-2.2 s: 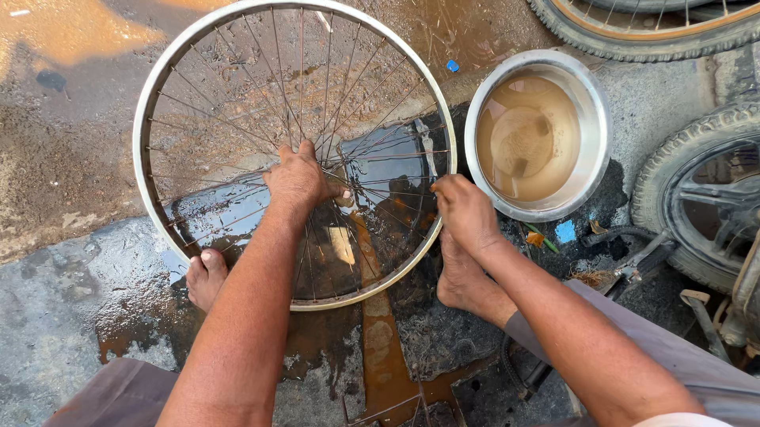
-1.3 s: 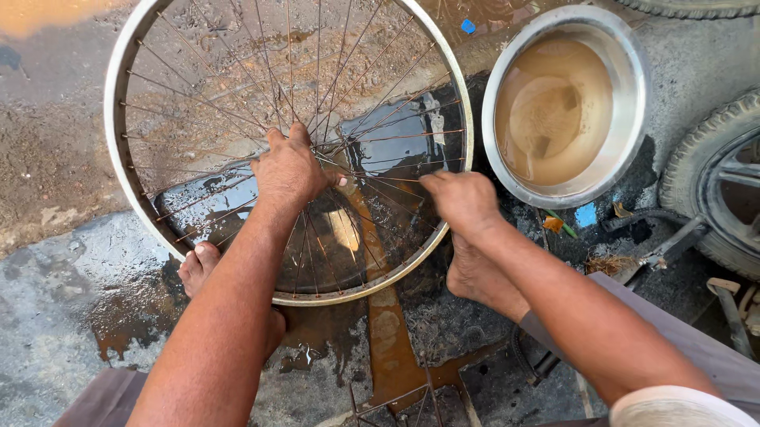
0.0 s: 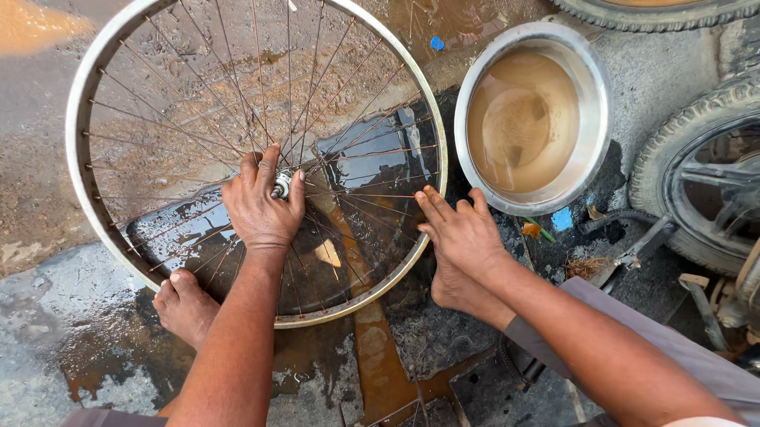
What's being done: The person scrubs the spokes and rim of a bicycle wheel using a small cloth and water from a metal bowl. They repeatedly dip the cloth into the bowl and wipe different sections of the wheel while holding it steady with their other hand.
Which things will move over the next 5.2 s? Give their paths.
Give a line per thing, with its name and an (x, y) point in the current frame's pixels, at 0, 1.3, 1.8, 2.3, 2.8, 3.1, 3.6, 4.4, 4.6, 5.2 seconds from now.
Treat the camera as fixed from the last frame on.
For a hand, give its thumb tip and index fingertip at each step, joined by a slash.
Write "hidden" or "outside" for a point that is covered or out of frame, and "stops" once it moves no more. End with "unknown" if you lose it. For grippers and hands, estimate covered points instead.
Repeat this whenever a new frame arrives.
spoked bicycle wheel rim: (259, 154) (261, 159) (262, 161) (264, 161) (269, 167) stops
small rust-stained cloth: hidden hidden hidden hidden (385, 199) (384, 200) (353, 201) (395, 202) (375, 197) (405, 202)
right hand: (427, 227)/(423, 194) (425, 205)/(415, 197) (426, 209)/(422, 208) (396, 207)/(384, 195) (391, 202)/(388, 178) (385, 201)/(388, 196) (360, 201)/(358, 197) (394, 203)/(395, 198) (383, 203)/(381, 199) (406, 205)/(407, 198)

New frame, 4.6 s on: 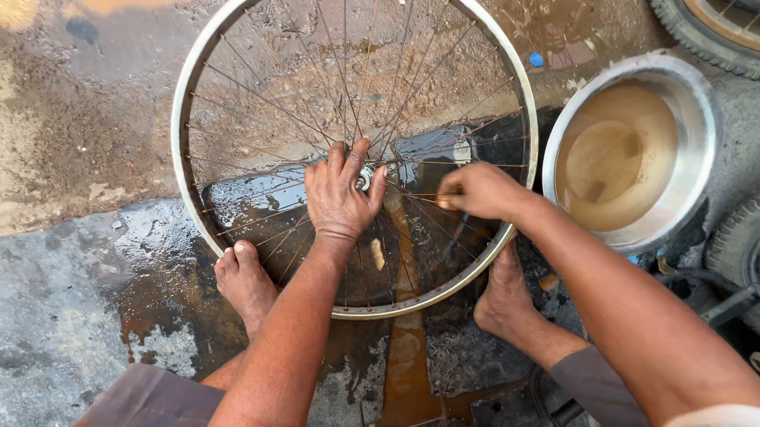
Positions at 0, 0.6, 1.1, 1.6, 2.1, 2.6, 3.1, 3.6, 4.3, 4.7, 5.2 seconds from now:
small rust-stained cloth: (442, 200) (470, 211) (475, 209) (480, 207) (485, 205) hidden hidden hidden (433, 189) hidden hidden
left hand: (383, 169)/(364, 137) (382, 169)/(364, 140) (379, 165)/(356, 142) (387, 207)/(346, 151) (389, 201)/(348, 147) (394, 202)/(351, 152) stops
right hand: (449, 209)/(447, 203) (471, 214)/(473, 207) (479, 204)/(479, 192) (503, 210)/(503, 201) (489, 217)/(490, 212) (427, 197)/(422, 183) (488, 215)/(479, 203) (484, 216)/(476, 202) (436, 196)/(438, 188) (415, 189)/(414, 180) (470, 206)/(464, 197)

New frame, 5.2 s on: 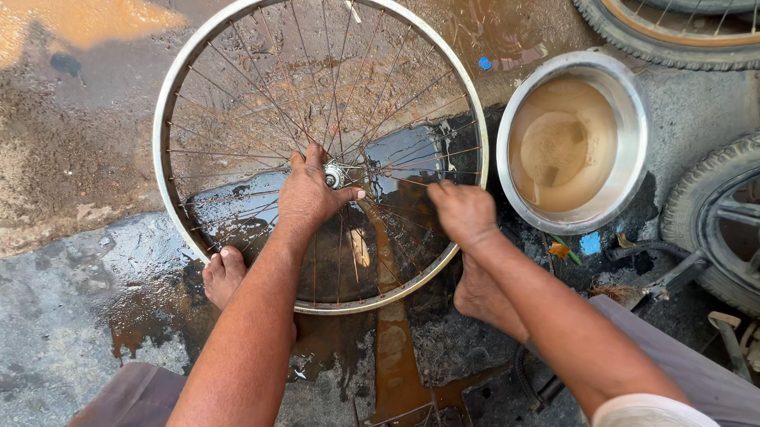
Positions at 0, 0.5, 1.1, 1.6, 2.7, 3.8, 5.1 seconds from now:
spoked bicycle wheel rim: (322, 154) (324, 153) (339, 152) (334, 152) (450, 146) stops
small rust-stained cloth: hidden hidden hidden hidden (564, 175) (518, 156) (551, 158)
left hand: (364, 198)/(322, 157) (362, 196)/(318, 154) (363, 195)/(322, 154) (365, 197)/(319, 149) (433, 249)/(435, 206) (471, 214)/(466, 162) (432, 204)/(402, 152)
right hand: (442, 193)/(435, 185) (464, 198)/(458, 193) (443, 189)/(435, 187) (459, 200)/(449, 188) (559, 175)/(560, 170) (529, 159)/(521, 157) (558, 162)/(552, 161)

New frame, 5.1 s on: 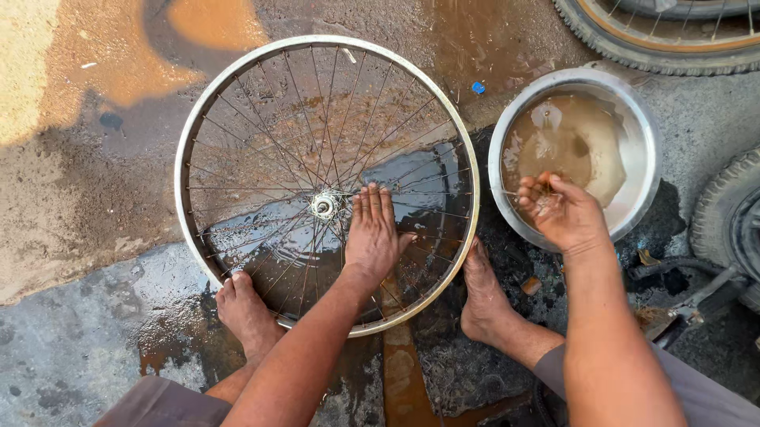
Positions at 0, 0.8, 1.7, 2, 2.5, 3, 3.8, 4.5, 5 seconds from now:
small rust-stained cloth: (544, 181) (557, 191) (473, 104) (503, 164) (419, 154) (587, 180) (588, 195) (504, 131) (536, 160)
left hand: (421, 230)/(389, 183) (417, 228)/(407, 192) (435, 123)/(406, 88) (404, 175)/(385, 131) (345, 151)/(340, 143) (369, 145)/(354, 151) (298, 124)/(286, 108) (314, 192)/(311, 156) (306, 221)/(290, 183)
right hand: (551, 184)/(544, 184) (567, 186)/(557, 184) (490, 123)/(483, 120) (506, 163)/(503, 168) (432, 153)/(424, 152) (590, 169)/(586, 169) (595, 187)/(588, 185) (517, 128)/(511, 128) (547, 161)/(538, 162)

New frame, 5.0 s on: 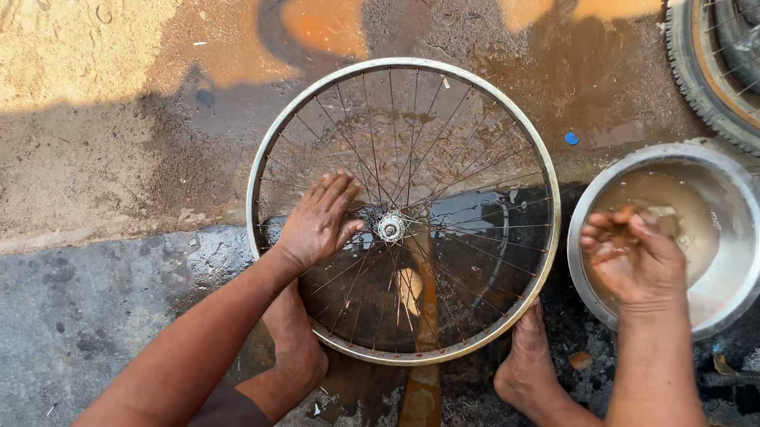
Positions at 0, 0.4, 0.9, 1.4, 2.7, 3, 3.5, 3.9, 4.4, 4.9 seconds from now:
spoked bicycle wheel rim: (403, 212) (403, 212) (403, 212) (403, 212) (403, 212) (403, 212) (403, 212) (396, 198) (393, 194) (390, 193)
small rust-stained cloth: (621, 217) (514, 173) (564, 208) (558, 205) hidden (493, 200) (564, 208) (629, 220) (668, 238) (594, 220)
left hand: (363, 222)/(355, 182) (356, 140)/(348, 100) (346, 228)/(334, 186) (369, 252)/(359, 194) (316, 209)/(287, 179) (362, 209)/(336, 177) (332, 213)/(302, 180) (410, 238)/(371, 192) (411, 226)/(370, 194) (417, 226)/(370, 200)
right hand: (633, 221)/(624, 220) (526, 183)/(515, 184) (578, 212)/(568, 213) (567, 206)/(558, 206) (668, 240)/(661, 236) (504, 201)/(497, 203) (564, 203)/(559, 201) (623, 227)/(621, 220) (669, 253)/(667, 237) (589, 226)/(595, 214)

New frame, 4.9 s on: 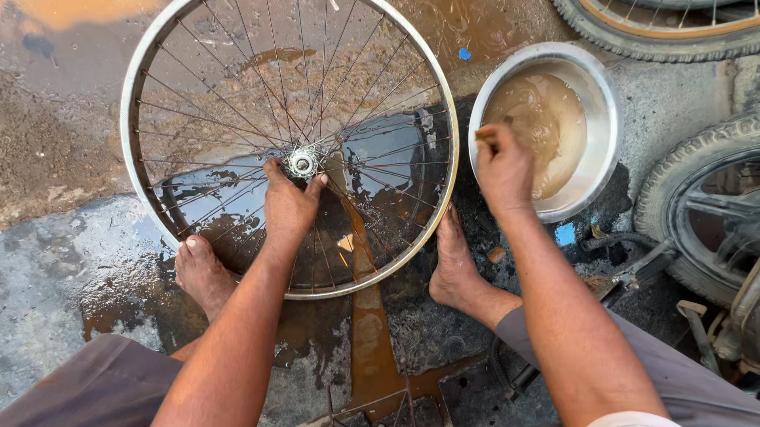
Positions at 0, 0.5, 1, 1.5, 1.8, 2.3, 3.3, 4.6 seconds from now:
spoked bicycle wheel rim: (290, 140) (273, 122) (277, 119) (268, 122) (266, 127) (262, 127) (260, 126) (268, 134)
small rust-stained cloth: (484, 135) hidden hidden hidden hidden hidden hidden (355, 191)
left hand: (327, 174)/(270, 155) (315, 130)/(296, 107) (311, 133)/(288, 100) (309, 131)/(296, 117) stops
right hand: (481, 141)/(485, 130) (423, 194)/(417, 182) (393, 183)/(389, 178) (383, 174)/(376, 169) (425, 195)/(423, 189) (367, 173)/(362, 164) (402, 186)/(395, 179) (357, 195)/(354, 188)

